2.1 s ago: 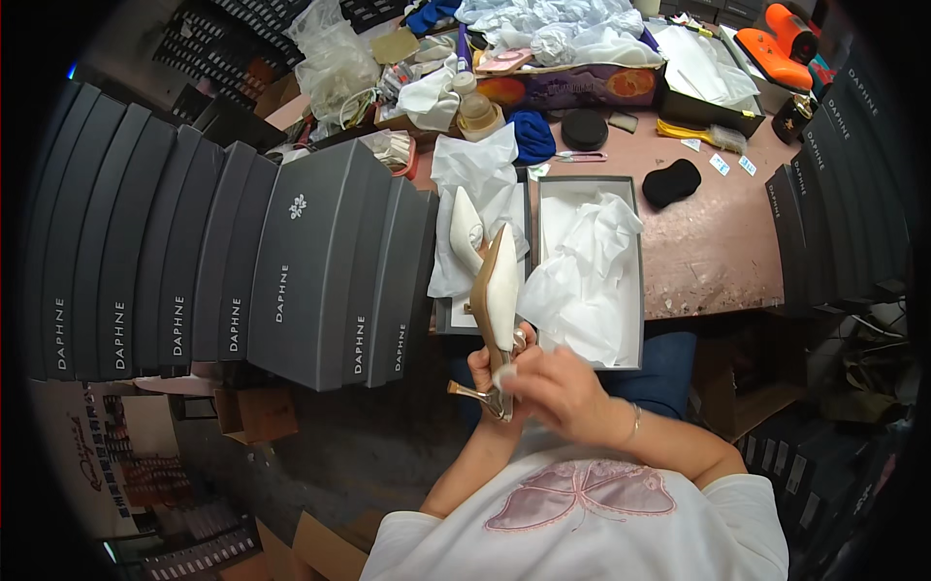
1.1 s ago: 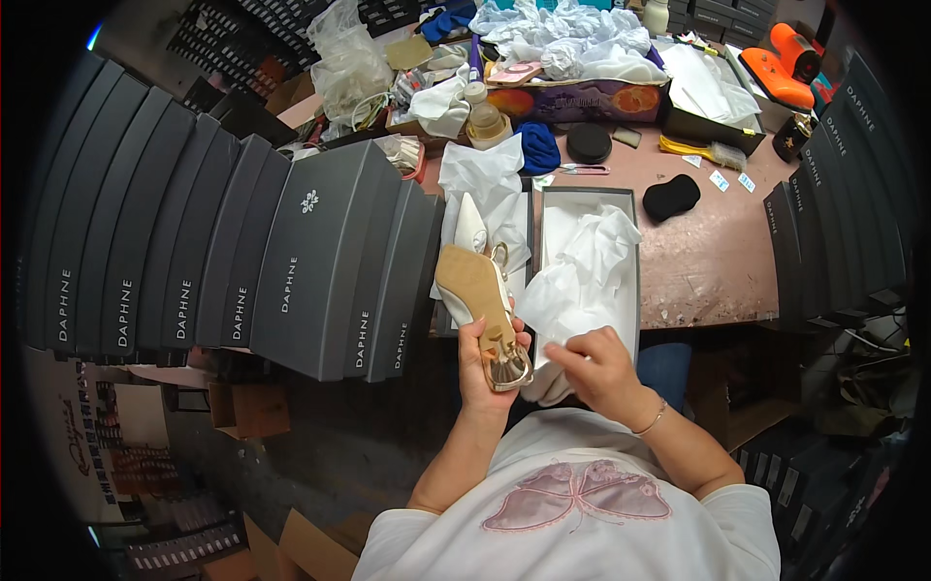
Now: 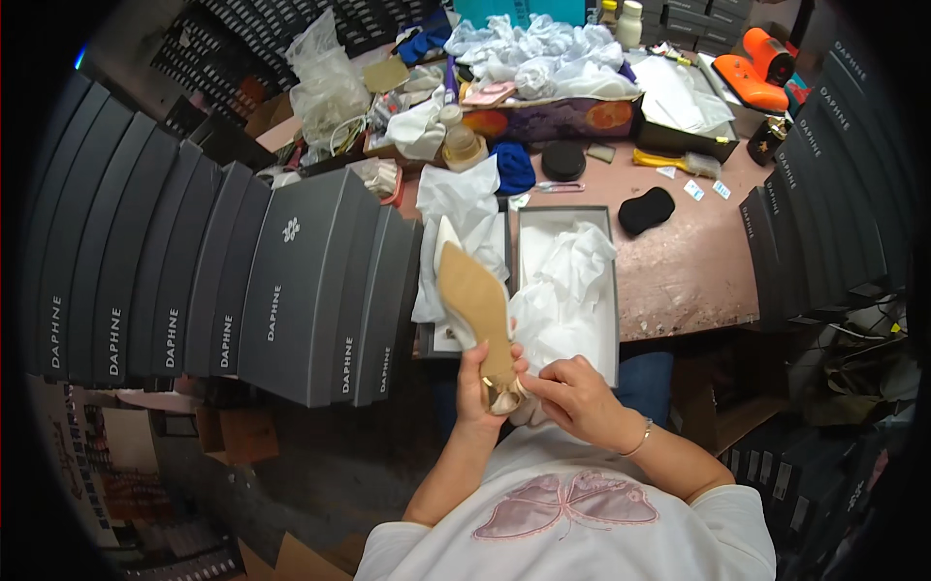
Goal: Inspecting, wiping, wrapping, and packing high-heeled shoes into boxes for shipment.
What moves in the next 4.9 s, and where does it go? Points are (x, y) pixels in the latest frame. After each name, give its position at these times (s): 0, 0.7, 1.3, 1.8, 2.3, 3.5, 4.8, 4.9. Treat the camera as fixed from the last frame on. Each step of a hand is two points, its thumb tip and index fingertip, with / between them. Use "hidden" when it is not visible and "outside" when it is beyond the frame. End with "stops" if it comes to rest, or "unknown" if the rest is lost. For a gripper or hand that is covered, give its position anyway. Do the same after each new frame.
white slingback high-heeled shoe: (482, 320) (562, 278) (578, 252) (662, 291) (665, 287) (601, 346) (675, 264) (669, 259)
white slingback high-heeled shoe: (447, 237) (449, 264) (555, 277) (555, 277) (569, 285) (540, 349) (524, 310) (491, 294)
off-white wiping cloth: (529, 410) (692, 227) stops
left hand: (476, 341)/(507, 322) (488, 312)/(461, 283) (532, 314)/(530, 288) (512, 316)/(523, 275) (551, 317)/(569, 286) (514, 338)/(547, 318) (514, 337)/(508, 320) (512, 335)/(511, 322)
right hand: (549, 399)/(529, 379) (559, 319)/(577, 269) (598, 295)/(613, 245) (676, 319)/(682, 294) (664, 310)/(662, 281) (619, 281)/(573, 300) (685, 294)/(678, 268) (672, 288)/(671, 254)

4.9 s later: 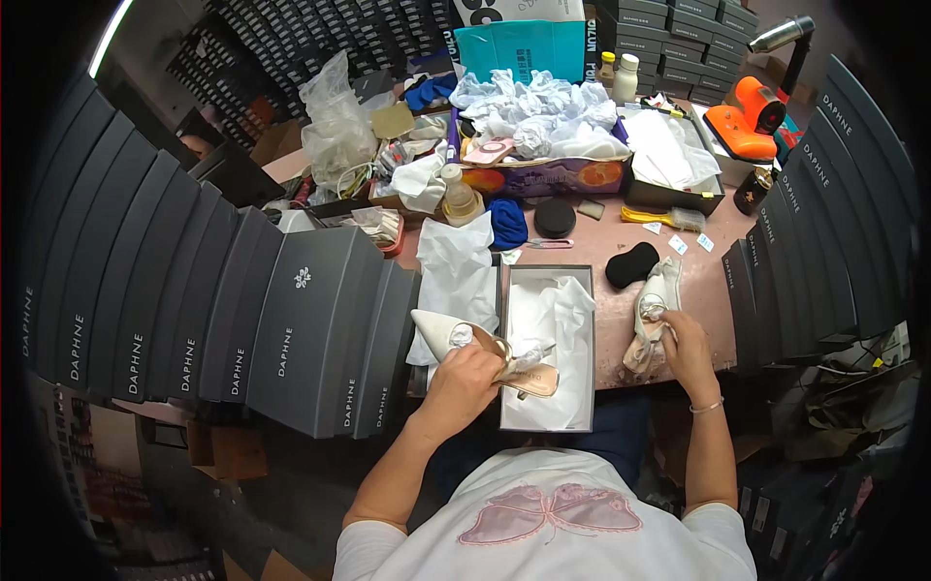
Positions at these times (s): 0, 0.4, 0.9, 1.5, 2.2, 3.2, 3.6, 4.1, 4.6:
white slingback high-heeled shoe: (483, 350) (579, 355) (653, 328) (535, 411) (552, 360) hidden hidden hidden hidden
white shoe dust bag: (455, 272) (455, 272) (519, 227) (475, 301) (509, 309) (535, 315) (554, 340) (513, 316) (693, 351)
left hand: (500, 384)/(499, 373) (507, 283)/(489, 246) (501, 242)/(495, 242) (430, 338)/(432, 324) (436, 355)/(443, 328) (568, 407)/(578, 397) (575, 463)/(567, 416) (510, 370)/(445, 336) (547, 242)/(554, 236)
right hand: (652, 344)/(653, 312) (589, 407)/(581, 354) (673, 397)/(650, 342) (585, 456)/(555, 413) (556, 366)/(547, 348) (534, 355)/(543, 318) (531, 329)/(528, 289) (599, 388)/(552, 356) (674, 381)/(678, 355)

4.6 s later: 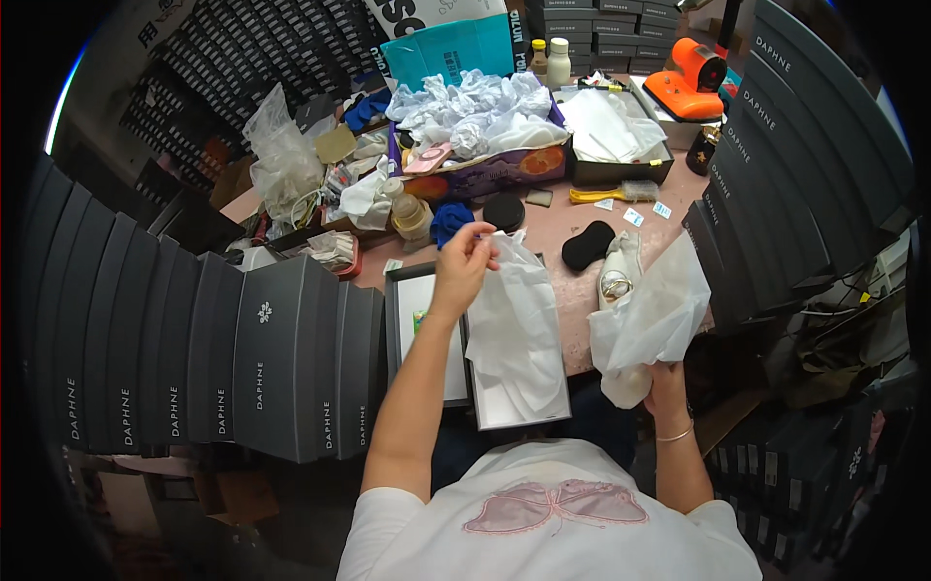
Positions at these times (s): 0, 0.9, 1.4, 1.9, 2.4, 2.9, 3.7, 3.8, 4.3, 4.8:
white slingback high-heeled shoe: (617, 276) (617, 276) (617, 276) (616, 282) (631, 300) (509, 349) hidden hidden hidden hidden
white shoe dust bag: (650, 320) (610, 349) (510, 368) (497, 393) stops
white shoe dust bag: (512, 312) (479, 284) (478, 266) (452, 265) (461, 267) (444, 295) (476, 305) (450, 311) (497, 322) (466, 372)
left hand: (487, 239)/(493, 231) (513, 351)/(515, 342) (525, 326)/(529, 323) (483, 302)/(469, 299) (477, 315)/(475, 307) (414, 356)/(408, 350) (503, 409)/(511, 379) (514, 411)/(527, 387) (493, 440)/(457, 389) (414, 427)/(401, 362)
right hand: (642, 353)/(643, 325) (639, 363)/(632, 320) (497, 386)/(510, 353) (593, 318)/(610, 272) (642, 346)/(637, 292) (515, 343)/(497, 319) (469, 340)/(461, 314) (464, 335)/(453, 313) (462, 328)/(449, 310) (568, 378)/(541, 351)

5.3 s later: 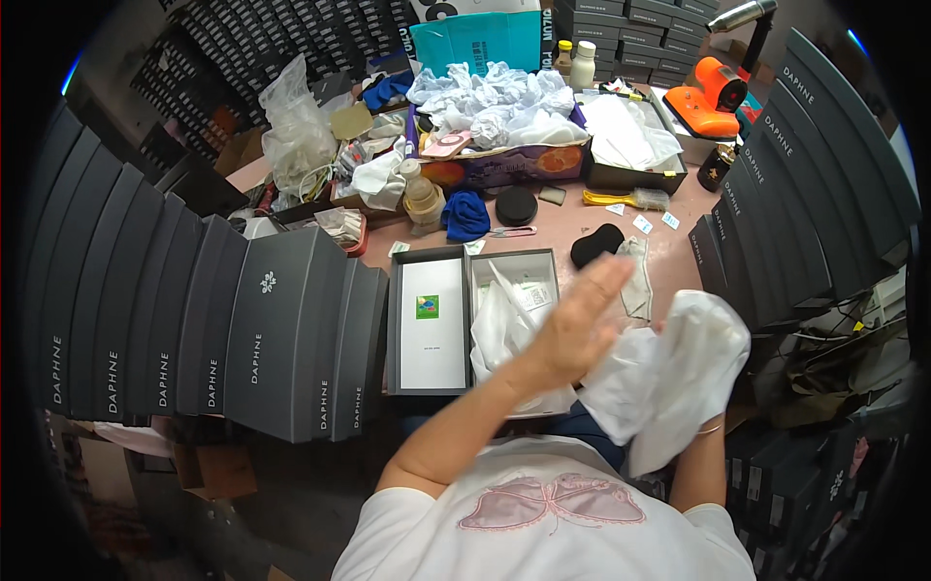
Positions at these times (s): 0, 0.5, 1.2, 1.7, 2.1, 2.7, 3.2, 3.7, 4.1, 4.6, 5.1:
white shoe dust bag: (672, 378) (509, 313) (506, 342) hidden hidden hidden hidden hidden hidden hidden hidden
gray shoebox base: (518, 327) (518, 327) (518, 327) (525, 332) (492, 346) (658, 158) (871, 119) (870, 114) stops
gray DAPHNE shoebox lid: (431, 322) (431, 322) (424, 323) (542, 312) (496, 326) (666, 125) hidden hidden hidden hidden hidden
gray DAPHNE shoebox lid: (269, 331) (269, 331) (269, 331) (269, 331) (269, 331) (269, 331) (269, 331) (264, 334) (310, 323) (496, 333) (493, 351)
gray shoebox base: (323, 338) (323, 338) (323, 338) hidden hidden hidden hidden (314, 336) (356, 356) (550, 352) (539, 382)
left hand: (614, 341)/(629, 284) (514, 355)/(518, 329) (460, 372)/(457, 357) (470, 383)/(465, 362) (451, 357)/(449, 343) (599, 188)/(646, 168) unknown
right hand: (669, 350)/(664, 316) (525, 303)/(529, 269) (524, 327)/(521, 292) (569, 330)/(575, 304) (522, 336)/(536, 320) (736, 405)/(841, 316) unknown

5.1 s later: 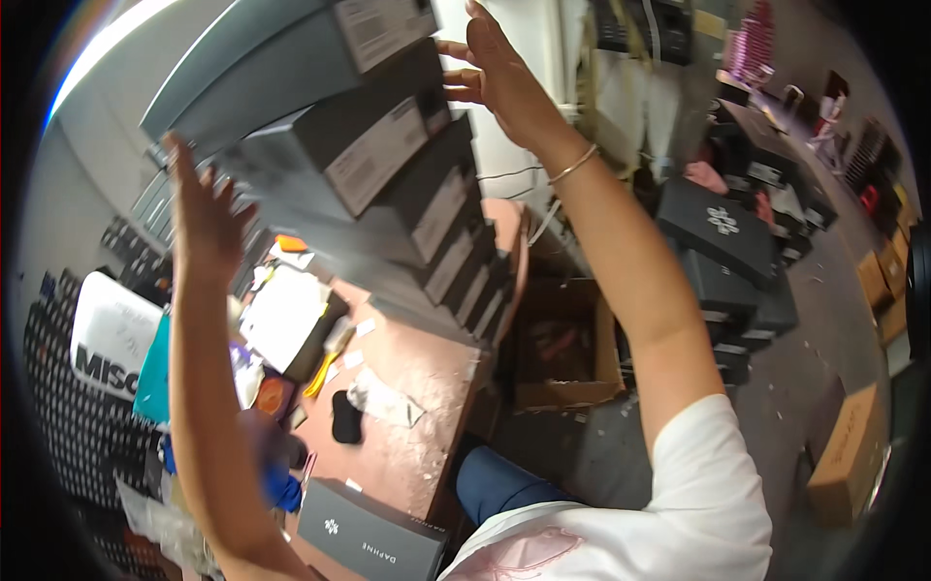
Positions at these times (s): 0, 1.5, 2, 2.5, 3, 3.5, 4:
gray DAPHNE shoebox lid: (367, 537) (367, 537) (367, 537) (367, 537) (367, 537) (345, 558) outside
gray shoebox base: (393, 517) (393, 517) (393, 517) (393, 517) (393, 517) outside outside
left hand: (167, 145)/(179, 152) (291, 241)/(301, 232) (349, 258)/(373, 251) (379, 270)/(393, 278) (310, 532)/(297, 519) (400, 574)/(400, 560) outside
right hand: (454, 35)/(455, 13) (461, 90)/(432, 102) (467, 162)/(440, 193) (472, 193)/(468, 204) (482, 422)/(476, 423) (405, 496)/(417, 501) outside

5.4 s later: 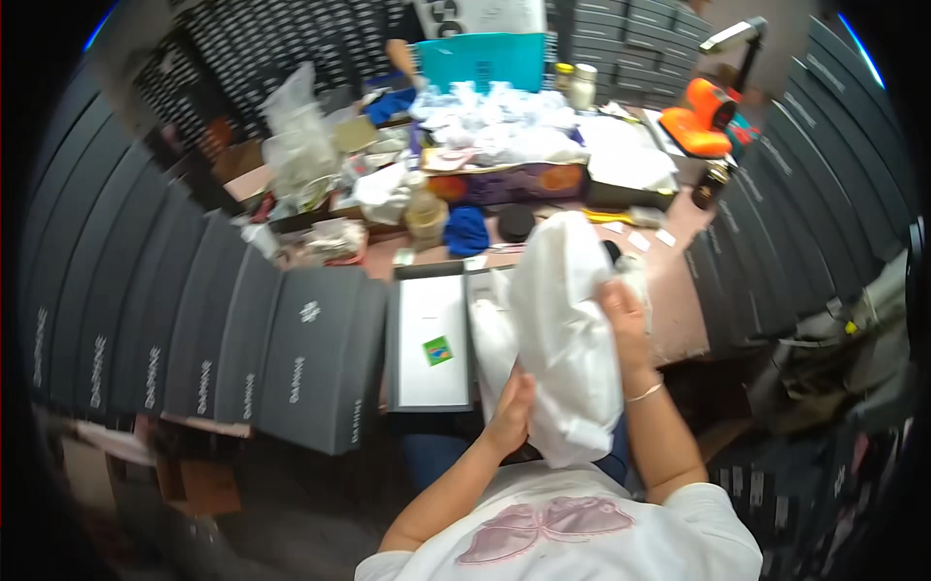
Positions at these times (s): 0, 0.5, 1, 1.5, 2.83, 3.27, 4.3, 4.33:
white shoe dust bag: (564, 334) (480, 395) (471, 324) (460, 357) (408, 300) stops
white slingback high-heeled shoe: hidden hidden hidden hidden (498, 395) (471, 389) (466, 442) (468, 440)
white paper stuffing wad: hidden hidden hidden hidden (497, 393) (541, 339) (531, 311) (531, 311)
right hand: (605, 288)/(589, 284) (526, 321)/(526, 323) (504, 406)/(509, 398) (520, 435)/(521, 404) (551, 400)/(537, 377) (538, 364)/(539, 326) (452, 477)/(451, 449) (468, 485)/(461, 455)

